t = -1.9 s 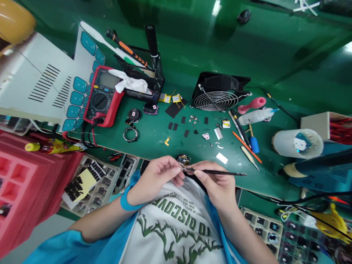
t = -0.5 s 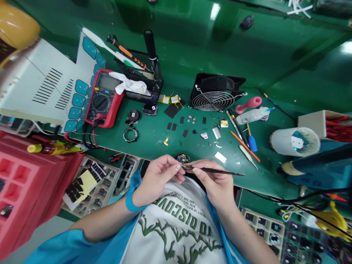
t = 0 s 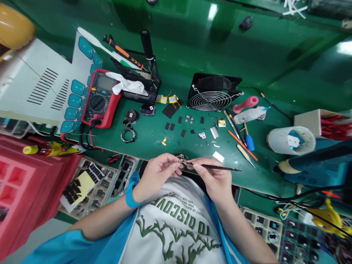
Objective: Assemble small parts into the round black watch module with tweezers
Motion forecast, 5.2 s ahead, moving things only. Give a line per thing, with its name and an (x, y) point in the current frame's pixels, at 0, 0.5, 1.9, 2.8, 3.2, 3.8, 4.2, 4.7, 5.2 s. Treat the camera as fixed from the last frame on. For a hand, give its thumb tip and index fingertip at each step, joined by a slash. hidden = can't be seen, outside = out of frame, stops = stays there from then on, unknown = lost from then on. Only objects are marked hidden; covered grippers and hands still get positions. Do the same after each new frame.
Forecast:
black tweezers: (212, 166) (210, 158) (210, 158) (204, 157) (205, 158) (209, 161) stops
left hand: (180, 164)/(179, 164) (184, 171)/(183, 162) (182, 169)/(172, 169) stops
right hand: (195, 166)/(194, 165) (195, 158)/(192, 159) (193, 158)/(190, 159) (190, 159)/(188, 160) (190, 158)/(187, 160) (192, 161)/(188, 159) stops

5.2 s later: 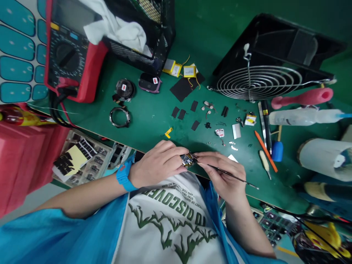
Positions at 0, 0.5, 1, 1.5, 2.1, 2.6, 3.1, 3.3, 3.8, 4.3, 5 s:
black tweezers: (224, 172) (224, 172) (227, 170) (225, 169) (223, 169) (221, 171) (224, 197) (225, 209) (230, 251) (224, 195) (197, 207)
round black watch module: (188, 159) (188, 160) (188, 160) (188, 160) (188, 159) (187, 160) (193, 173) (196, 195) (201, 209) (198, 187) (195, 183)
left hand: (187, 170)/(176, 166) (188, 170)/(177, 167) (189, 170)/(178, 164) (188, 171)/(178, 165) (187, 170)/(178, 165) (186, 170)/(174, 167) (192, 184)/(183, 178) (193, 206)/(190, 206) (200, 210)/(208, 208) (193, 196)/(202, 184) (190, 186)/(196, 174)

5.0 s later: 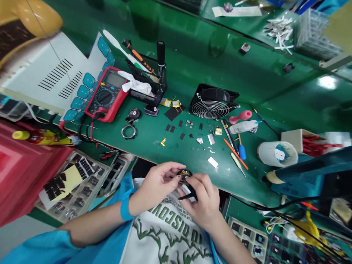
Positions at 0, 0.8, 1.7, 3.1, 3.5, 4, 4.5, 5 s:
black tweezers: (188, 196) (203, 198) (196, 210) (219, 209) (216, 217) (218, 227) (216, 235) (215, 229)
round black watch module: (184, 176) (184, 184) (182, 185) stops
left hand: (180, 178)/(185, 169) (180, 184)/(188, 178) (180, 183)/(182, 180) (180, 189)/(185, 186) stops
right hand: (180, 189)/(186, 179) (191, 187)/(190, 186) (188, 191)/(187, 187) (206, 203)/(202, 199) (194, 207)/(194, 202) (196, 212)/(192, 209) (191, 215)/(187, 208) (194, 215)/(191, 209)

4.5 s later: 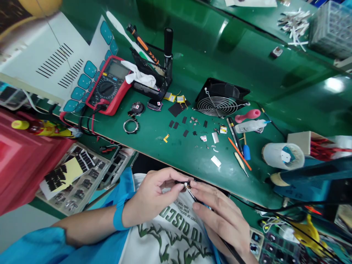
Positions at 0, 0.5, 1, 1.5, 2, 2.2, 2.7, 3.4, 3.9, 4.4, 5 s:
black tweezers: (220, 236) (220, 231) (221, 229) (221, 230) (219, 225) (211, 198) (204, 185) (202, 187) (203, 184) (203, 185) (202, 182)
round black watch module: (185, 186) (185, 185) (186, 185) (185, 184) (184, 181) (183, 169) (179, 162) stops
left hand: (183, 187)/(189, 182) (181, 187)/(188, 183) (184, 188)/(189, 185) (182, 187)/(189, 184) (181, 185)/(187, 180) (180, 173)/(186, 169) (176, 165)/(180, 162) stops
right hand: (193, 214)/(191, 207) (198, 214)/(196, 208) (198, 212)/(196, 208) (194, 211)/(193, 205) (194, 208)/(192, 201) (192, 187)/(190, 184) (189, 177)/(186, 175) (186, 177)/(183, 174) (188, 176)/(186, 174) stops

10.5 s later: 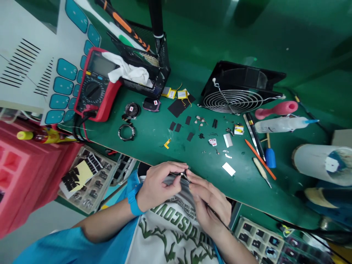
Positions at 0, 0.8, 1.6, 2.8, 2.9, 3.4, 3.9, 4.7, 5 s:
black tweezers: (211, 208) (211, 207) (210, 208) (211, 209) (211, 209) (210, 208) (211, 208) (212, 209) (257, 261)
round black watch module: (182, 173) (182, 173) (183, 173) (183, 174) (183, 174) (183, 174) (182, 173) (183, 174) (188, 188)
left hand: (181, 176)/(185, 172) (180, 176)/(184, 173) (180, 176)/(185, 173) (180, 176)/(186, 173) (180, 176)/(186, 173) (180, 176)/(185, 173) (180, 176)/(185, 173) (180, 176)/(185, 172) (180, 191)/(187, 189)
right hand: (194, 193)/(189, 188) (192, 191)/(189, 188) (192, 192)/(189, 187) (192, 192)/(189, 187) (191, 191)/(189, 188) (192, 191)/(189, 188) (192, 191)/(189, 188) (192, 190)/(189, 187) (233, 237)/(216, 222)

